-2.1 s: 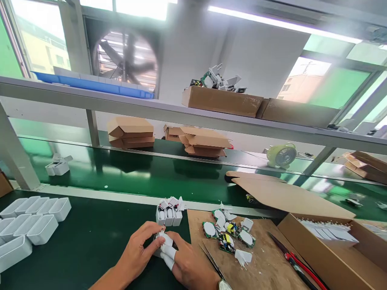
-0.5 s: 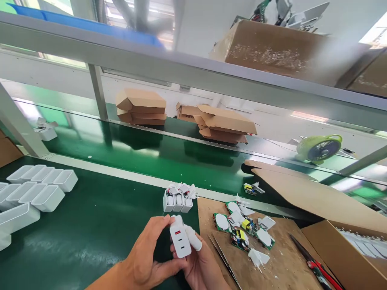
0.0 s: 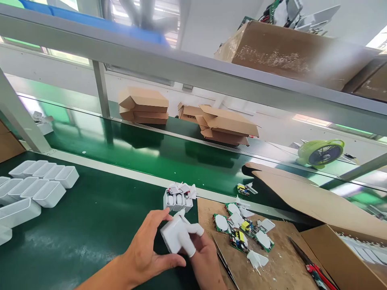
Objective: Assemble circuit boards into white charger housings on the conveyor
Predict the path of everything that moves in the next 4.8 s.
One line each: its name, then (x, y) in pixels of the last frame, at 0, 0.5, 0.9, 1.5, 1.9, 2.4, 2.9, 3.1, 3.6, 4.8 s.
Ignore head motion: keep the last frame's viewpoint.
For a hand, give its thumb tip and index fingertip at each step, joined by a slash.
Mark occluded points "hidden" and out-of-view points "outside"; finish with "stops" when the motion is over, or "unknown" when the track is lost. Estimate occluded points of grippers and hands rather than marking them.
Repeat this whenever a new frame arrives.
white charger with plug cap: (175, 234) (184, 229) (174, 275) (143, 264) (185, 268) (182, 268) (178, 201) (182, 177) (121, 147) (121, 147)
row of three white chargers: (179, 199) (179, 199) (179, 199) (179, 199) (179, 199) (179, 199) (184, 204) (187, 185) (137, 151) (137, 151)
left hand: (180, 261)/(169, 211) (171, 254)/(161, 209) (184, 285)/(167, 222) (171, 235)/(173, 221) (170, 235)/(173, 237) (159, 238)/(155, 204) (167, 215)/(162, 178) (170, 195)/(164, 164) (165, 160)/(156, 146) (146, 217)/(156, 193)
right hand: (181, 237)/(176, 229) (184, 245)/(172, 232) (187, 245)/(173, 240) (180, 257)/(170, 238) (182, 264)/(172, 244) (190, 236)/(188, 227) (186, 219)/(190, 203) (184, 197)/(188, 182) (204, 174)/(207, 166) (233, 238)/(226, 224)

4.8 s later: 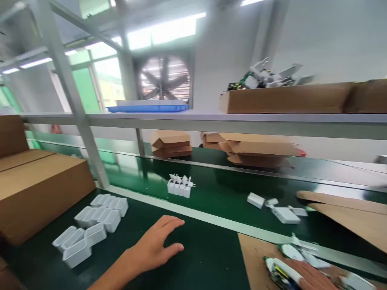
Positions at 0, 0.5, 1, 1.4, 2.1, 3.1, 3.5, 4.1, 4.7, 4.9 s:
white charger housing: (77, 253) (97, 255) (187, 249) (186, 249) (191, 265) (191, 257) stops
green circuit board with plug cap: hidden (224, 276) (211, 282) (211, 264) (211, 259) (203, 265) (203, 264) (203, 264) (203, 268) (202, 268)
left hand: (177, 247)/(183, 223) (100, 258)/(93, 267) (191, 264)/(189, 258) (182, 271)/(188, 232) outside/(196, 261) (192, 267)/(197, 249) (195, 271)/(198, 249) (195, 269)/(198, 248) (195, 271)/(198, 249) (196, 273)/(198, 249)
right hand: outside/(273, 272) (228, 287)/(219, 257) outside/(207, 260) (222, 285)/(210, 251) (215, 270)/(220, 247) (215, 285)/(208, 249) (217, 286)/(207, 248) (217, 286)/(205, 251) outside/(203, 258) outside/(204, 260)

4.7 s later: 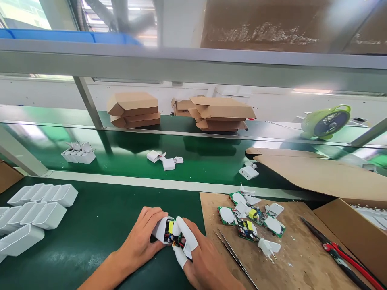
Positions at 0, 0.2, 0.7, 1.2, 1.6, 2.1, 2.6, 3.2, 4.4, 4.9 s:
white charger housing: (161, 230) (161, 230) (163, 230) (166, 232) (169, 230) (171, 234) (175, 228) (173, 220) (174, 224) (175, 227)
green circuit board with plug cap: (173, 232) (172, 232) (174, 233) (174, 236) (173, 227) (171, 231) (176, 224) (173, 216) hidden hidden
left hand: (166, 235)/(169, 217) (167, 236)/(169, 217) (169, 238)/(170, 217) (168, 237)/(172, 218) (174, 237)/(180, 219) (166, 236)/(166, 223) (173, 225)/(180, 209) (152, 207)/(156, 196) (172, 238)/(164, 209) (173, 236)/(160, 208)
right hand: (189, 252)/(173, 223) (193, 255)/(174, 225) (194, 255)/(176, 232) (189, 253)/(172, 228) (188, 234)/(180, 220) (185, 241)/(171, 229) (191, 244)/(176, 232) (182, 229)/(170, 217) (183, 220)/(177, 220) (179, 223)/(171, 221)

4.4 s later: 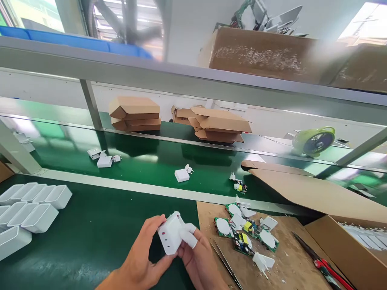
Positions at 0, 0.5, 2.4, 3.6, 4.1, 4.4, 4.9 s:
white charger housing: (171, 234) (173, 237) (181, 210) stops
white charger housing: (13, 242) (13, 242) (41, 249) (149, 234) (159, 237) (159, 241) (159, 241)
green circuit board with plug cap: hidden hidden (187, 275) (177, 240) (181, 237) (173, 245) (173, 243)
left hand: (168, 249)/(163, 218) (170, 247)/(160, 217) (44, 244)/(35, 252) (137, 242)/(157, 215) (157, 252)/(163, 217) (155, 249)/(163, 215) (155, 249)/(162, 214)
right hand: (180, 230)/(174, 229) (177, 233)/(168, 230) (197, 286)/(186, 251) (185, 251)/(178, 227) (191, 249)/(186, 227) (188, 257)/(181, 232) (184, 255)/(178, 227)

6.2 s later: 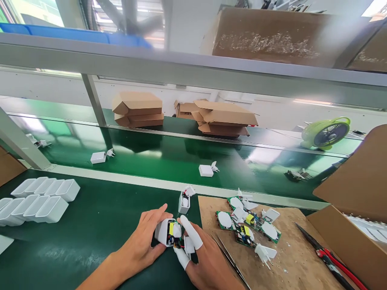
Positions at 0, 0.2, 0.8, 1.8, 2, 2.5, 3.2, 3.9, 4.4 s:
white charger housing: (163, 232) (166, 236) (168, 235) (173, 236) (174, 229) (176, 233) (184, 227) (175, 246) (165, 215)
green circuit board with plug cap: (175, 234) (175, 238) (173, 233) (173, 233) (173, 227) (175, 230) (186, 224) (173, 218) (165, 214)
left hand: (160, 239)/(166, 207) (164, 246)/(170, 210) (173, 241)/(170, 219) (166, 228)/(172, 205) (157, 225)/(164, 205) (163, 236)/(173, 215) (132, 204)/(135, 190) (175, 253)/(165, 221) (164, 224)/(164, 196)
right hand: (187, 244)/(179, 218) (179, 248)/(177, 222) (183, 242)/(173, 229) (184, 247)/(172, 237) (184, 241)/(173, 228) (190, 244)/(175, 230) (196, 240)/(183, 228) (186, 236)/(173, 239) (204, 214)/(200, 201)

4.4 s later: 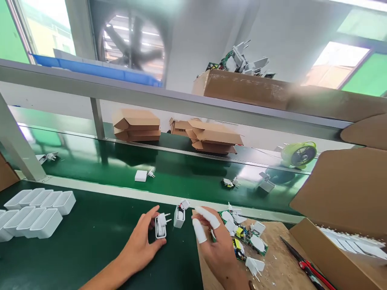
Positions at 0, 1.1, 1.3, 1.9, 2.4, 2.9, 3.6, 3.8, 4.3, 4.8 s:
white charger housing: (161, 227) (173, 213) stops
green circuit board with plug cap: (161, 226) (173, 210) stops
white charger housing: (47, 223) (85, 218) (138, 239) (154, 247) (156, 240) (158, 243) (156, 243) (159, 245) (162, 248) (165, 249)
green circuit board with plug cap: (228, 183) (231, 180) (185, 253) (173, 260) (169, 241) (172, 241) (171, 241) (170, 243) (166, 245) (166, 248)
left hand: (160, 237)/(160, 208) (84, 225)/(79, 232) (136, 252)/(132, 254) (151, 268)/(157, 221) (152, 251)/(156, 219) (153, 251)/(157, 219) (153, 252)/(156, 219) (155, 254)/(158, 220) (159, 265)/(164, 224) (164, 230)/(157, 239)
right hand: (198, 224)/(194, 211) (237, 179)/(227, 181) (195, 242)/(187, 241) (189, 270)/(175, 240) (184, 259)/(176, 230) (183, 258)/(176, 226) (182, 260)/(175, 224) (179, 266)/(171, 230) (177, 255)/(164, 244) (184, 267)/(170, 257)

